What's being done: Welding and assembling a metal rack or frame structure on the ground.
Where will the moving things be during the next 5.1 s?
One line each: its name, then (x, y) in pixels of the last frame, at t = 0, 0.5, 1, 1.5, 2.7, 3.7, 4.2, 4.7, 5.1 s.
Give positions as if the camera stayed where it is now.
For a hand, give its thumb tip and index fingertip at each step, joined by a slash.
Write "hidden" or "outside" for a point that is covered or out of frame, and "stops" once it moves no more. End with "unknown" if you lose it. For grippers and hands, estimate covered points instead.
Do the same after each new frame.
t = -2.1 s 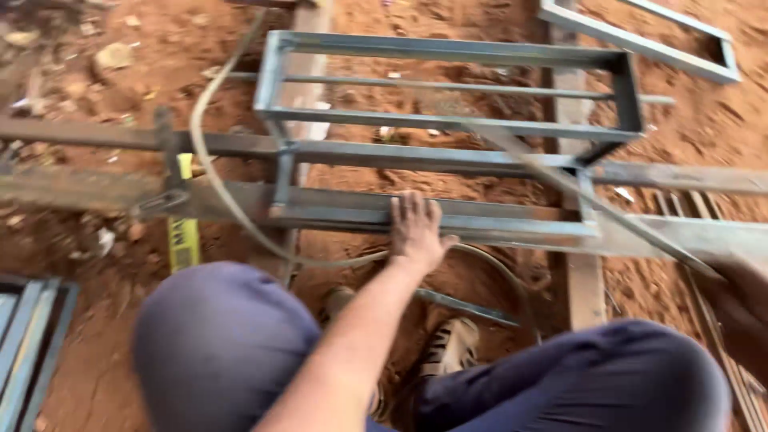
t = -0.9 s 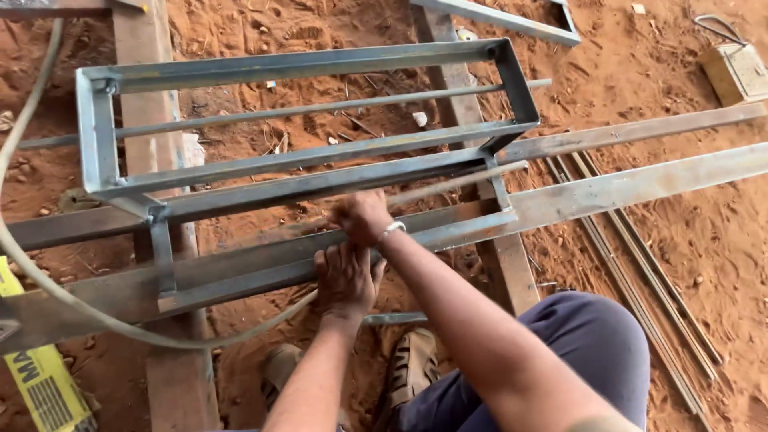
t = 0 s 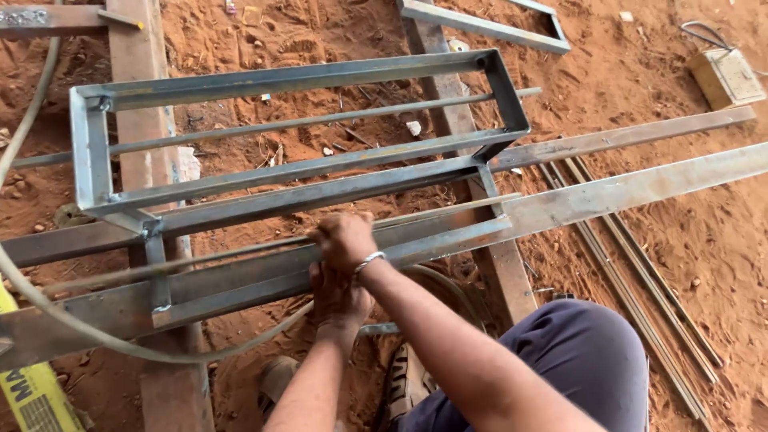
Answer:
thin round steel rod: (294, 241) (291, 243) (294, 224) (301, 246) (313, 242) (358, 252) (344, 252) (336, 254) (345, 254)
left hand: (363, 277)/(350, 251) (366, 275)/(348, 246) (369, 268)/(352, 252) (367, 266)/(350, 243) (369, 282)/(348, 254) (157, 305)/(144, 310) (141, 302)/(124, 306) (138, 306)/(121, 313) (147, 304)/(131, 310)
right hand: (311, 235)/(326, 244) (308, 237)/(314, 238) (308, 223)/(309, 217) (320, 240)/(319, 242) (353, 241)/(357, 217) (543, 218)/(530, 210) (507, 209)/(512, 210) (500, 210)/(510, 210) (501, 211)/(510, 212)

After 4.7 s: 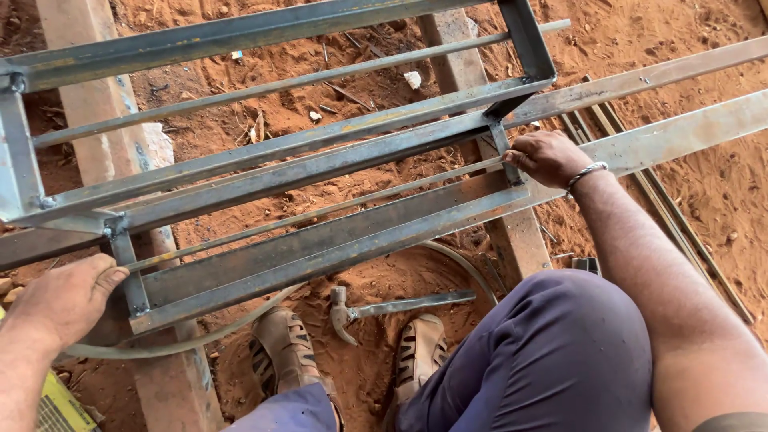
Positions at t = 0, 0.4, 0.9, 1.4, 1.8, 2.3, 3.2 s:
thin round steel rod: (324, 211) (334, 211) (332, 213) (344, 209) (359, 206) (357, 206) (326, 212)
left hand: (123, 271)/(109, 277) (132, 269)/(120, 274) (135, 276)/(127, 285) (140, 270)/(132, 276) (152, 271)/(143, 280) (152, 271)/(140, 284) (123, 280)/(112, 288)
right hand: (507, 156)/(519, 155) (507, 157)/(518, 158) (508, 159)/(520, 159) (515, 160)/(531, 158) (520, 152)/(533, 156) (519, 154)/(538, 158) (501, 153)/(513, 152)

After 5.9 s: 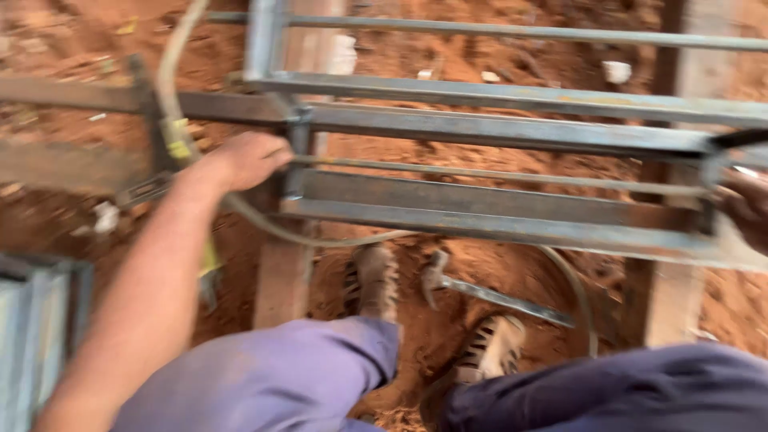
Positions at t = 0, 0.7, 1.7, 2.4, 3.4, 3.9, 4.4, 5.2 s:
thin round steel rod: (492, 175) (451, 169) (457, 167) (462, 169) (454, 163) (451, 153) (446, 152) (439, 148)
welding electrode holder with electrode: hidden hidden hidden hidden outside outside outside (658, 377)
left hand: (284, 158)/(276, 164) (253, 154)/(246, 162) (260, 154)/(252, 157) (298, 162)/(275, 146) (510, 197)/(505, 140) (509, 189)/(506, 133) (511, 191)/(505, 135) (521, 190)/(513, 133)

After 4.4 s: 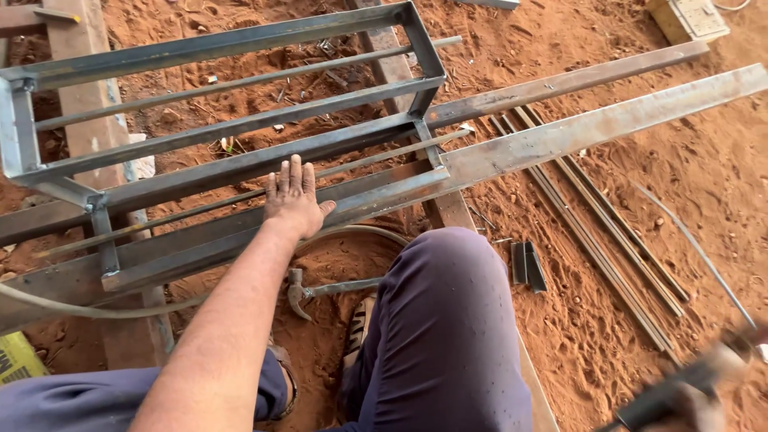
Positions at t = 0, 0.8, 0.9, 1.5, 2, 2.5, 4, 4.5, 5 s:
thin round steel rod: (264, 192) (256, 191) (255, 192) (255, 192) (256, 191) (256, 191) (256, 188) (272, 167) (269, 171)
welding electrode holder with electrode: (678, 384) (502, 290) (501, 289) (492, 287) (495, 283) (496, 274) (563, 262) (402, 129) (281, 195)
left hand: (331, 200)/(307, 161) (338, 197)/(312, 158) (338, 197)/(312, 158) (338, 195)/(313, 157) (342, 195)/(315, 157) (340, 194)/(315, 157) (339, 191)/(309, 151) (337, 180)/(304, 142) (333, 190)/(283, 144)
right hand: (625, 400)/(650, 379) (494, 309)/(523, 286) (495, 306)/(522, 284) (503, 305)/(504, 279) (505, 302)/(506, 275) (504, 297)/(509, 269) (522, 299)/(563, 272) (360, 154)/(344, 88) (310, 243)/(253, 172)

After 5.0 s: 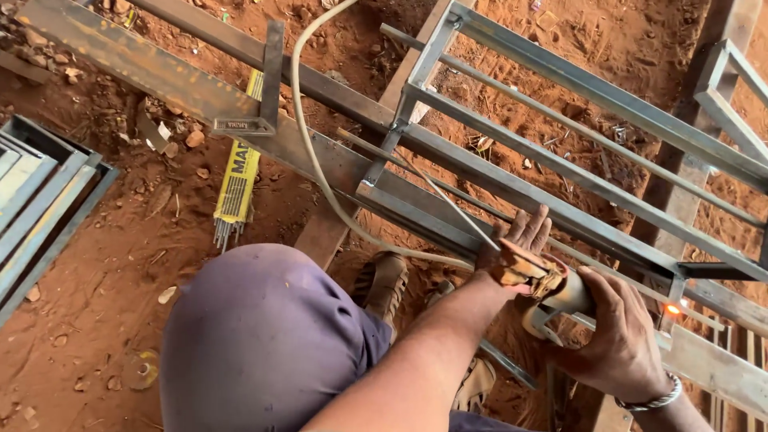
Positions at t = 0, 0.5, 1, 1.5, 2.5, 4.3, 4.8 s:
thin round steel rod: (510, 221) (521, 225) (519, 227) (512, 221) (516, 225) (548, 264) (548, 264)
welding electrode holder with electrode: (558, 286) (533, 282) (522, 281) (518, 280) (520, 283) hidden hidden
left hand: (544, 286)/(545, 217) (557, 278)/(561, 224) (549, 284)/(556, 225) (551, 278)/(553, 223) (548, 273)/(556, 225) (561, 298)/(565, 237) (524, 303)/(531, 234)
right hand: (541, 341)/(583, 265) (525, 333)/(559, 263) (521, 325)/(548, 260) (536, 322)/(537, 260) (535, 327)/(539, 264) unknown

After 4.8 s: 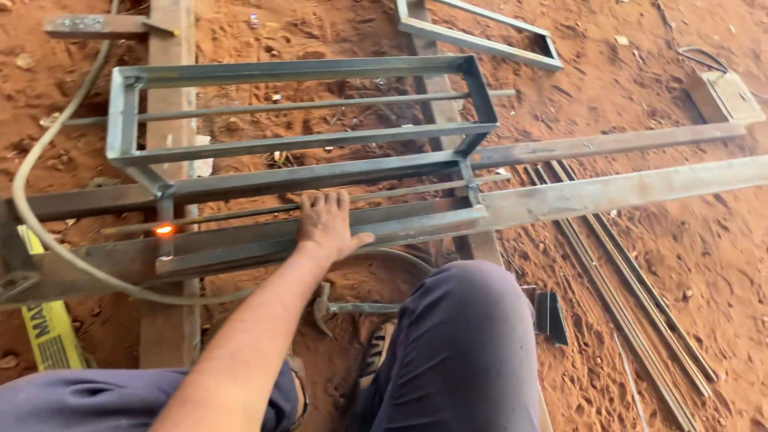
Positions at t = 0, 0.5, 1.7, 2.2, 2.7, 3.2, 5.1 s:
welding electrode holder with electrode: hidden (615, 390) (615, 390) (615, 390) (615, 390) (615, 390) (440, 93)
left hand: (373, 239)/(340, 186) (355, 263)/(333, 213) (377, 247)/(355, 191) (398, 253)/(377, 202) (380, 256)/(365, 203) (382, 257)/(357, 201) (396, 190)/(368, 169)

